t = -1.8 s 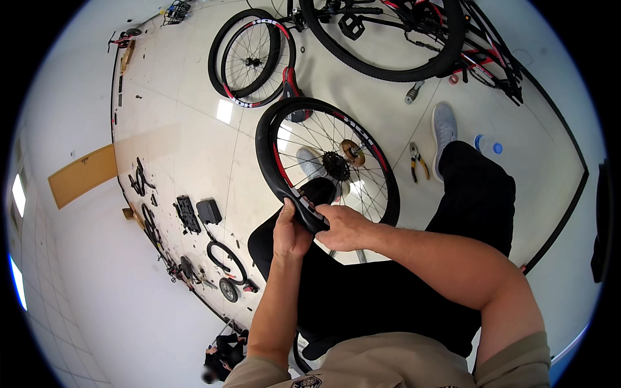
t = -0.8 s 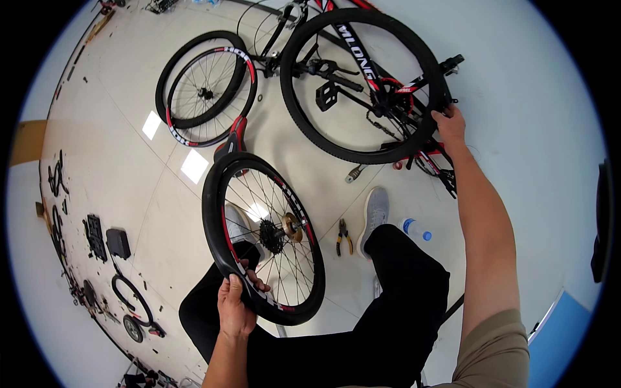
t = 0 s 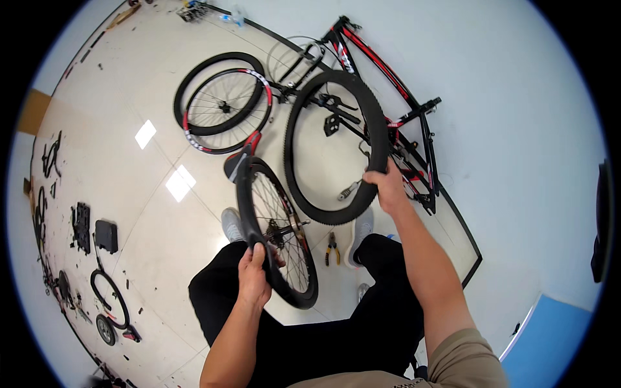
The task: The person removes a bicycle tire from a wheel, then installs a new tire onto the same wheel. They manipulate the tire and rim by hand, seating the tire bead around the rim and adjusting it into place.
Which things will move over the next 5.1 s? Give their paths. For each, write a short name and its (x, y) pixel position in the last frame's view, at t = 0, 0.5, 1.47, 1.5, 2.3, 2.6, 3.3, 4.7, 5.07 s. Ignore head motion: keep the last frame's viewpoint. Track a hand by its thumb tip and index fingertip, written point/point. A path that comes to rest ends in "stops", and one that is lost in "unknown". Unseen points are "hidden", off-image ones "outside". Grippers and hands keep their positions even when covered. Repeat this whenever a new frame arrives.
spoked rear bicycle wheel with sprockets and inner tube: (276, 232) (273, 243) (271, 245) (271, 246) (273, 241) (274, 237) (275, 235) (275, 245) (273, 248)
black knobby bicycle tire: (336, 146) (331, 208) (331, 213) (330, 212) (322, 218) (282, 237) (287, 238) (325, 220) (324, 222)
left hand: (259, 242)/(269, 240) (253, 236)/(262, 241) (261, 235)/(272, 239) (262, 235)/(273, 239) (251, 236)/(260, 238) (235, 244)/(247, 239) (236, 246)/(251, 243) (240, 242)/(260, 245) (246, 238)/(264, 245)
right hand: (365, 175)/(370, 160) (343, 243)/(351, 221) (368, 248)/(360, 231) (368, 248)/(359, 232) (311, 263)/(313, 244) (269, 289)/(268, 258) (274, 280)/(274, 253) (341, 262)/(342, 251) (338, 260)/(340, 251)

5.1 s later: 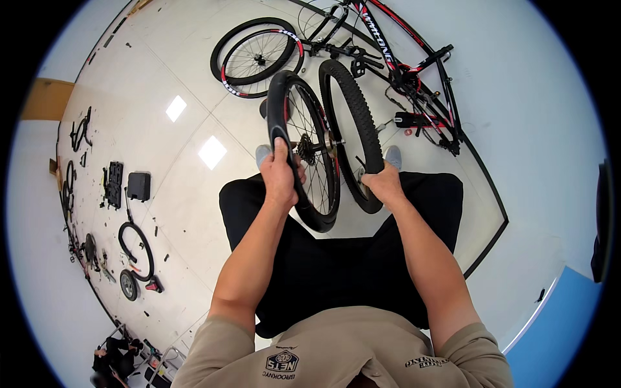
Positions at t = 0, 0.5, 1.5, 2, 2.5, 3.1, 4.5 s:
spoked rear bicycle wheel with sprockets and inner tube: (304, 149) (327, 152) (346, 135) (325, 140) (334, 140) (348, 133) (345, 139)
black knobby bicycle tire: (351, 136) (350, 130) (362, 127) (362, 129) (355, 132) (358, 129) (359, 127)
left hand: (279, 137)/(295, 148) (317, 115)/(318, 129) (329, 99)/(329, 112) (311, 121)/(313, 129) (325, 105)/(325, 117) (341, 101)/(341, 113) (334, 115)/(331, 128)
right hand: (365, 177)/(367, 170) (365, 163)/(364, 156) (371, 156)/(370, 152) (376, 161)/(376, 156) (367, 168)/(366, 162) (371, 162)/(369, 155) (368, 159)/(370, 156)

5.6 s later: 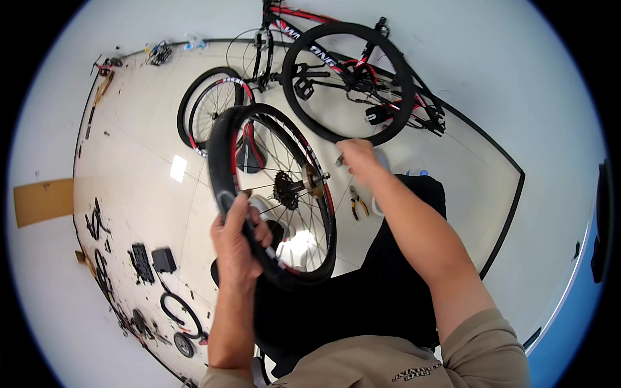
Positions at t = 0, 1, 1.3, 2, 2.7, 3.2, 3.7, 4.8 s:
spoked rear bicycle wheel with sprockets and inner tube: (275, 192) (176, 216) (176, 218) (182, 194) (175, 178) (188, 172) (226, 185) (264, 167)
right hand: (341, 145)/(342, 153) (313, 140)/(296, 161) (311, 137)/(292, 162) (312, 129)/(306, 144) (330, 110)/(321, 123) (333, 102)/(333, 109) (322, 122)/(332, 108) (323, 130)/(329, 86)

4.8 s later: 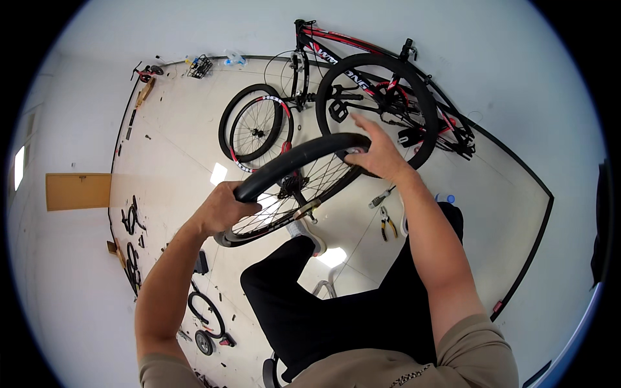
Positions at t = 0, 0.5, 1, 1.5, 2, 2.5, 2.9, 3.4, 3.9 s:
spoked rear bicycle wheel with sprockets and inner tube: (293, 190) (300, 187) (312, 200) (316, 210) (318, 215) (310, 199) (312, 194) (308, 195) (312, 188)
left hand: (258, 208)/(248, 206) (286, 182)/(275, 190) (281, 175)/(296, 193) (288, 197)/(304, 211) (308, 225)/(305, 223) (290, 169)/(292, 178) (316, 219)/(312, 222) (303, 210)/(303, 214) (299, 195)/(296, 203)
right hand: (348, 156)/(354, 115) (370, 138)/(372, 121) (367, 135)/(369, 120) (358, 144)/(358, 129) (314, 226)/(310, 227) (317, 266)/(314, 248) (314, 254)/(312, 241) (328, 198)/(324, 194) (344, 156)/(352, 133)

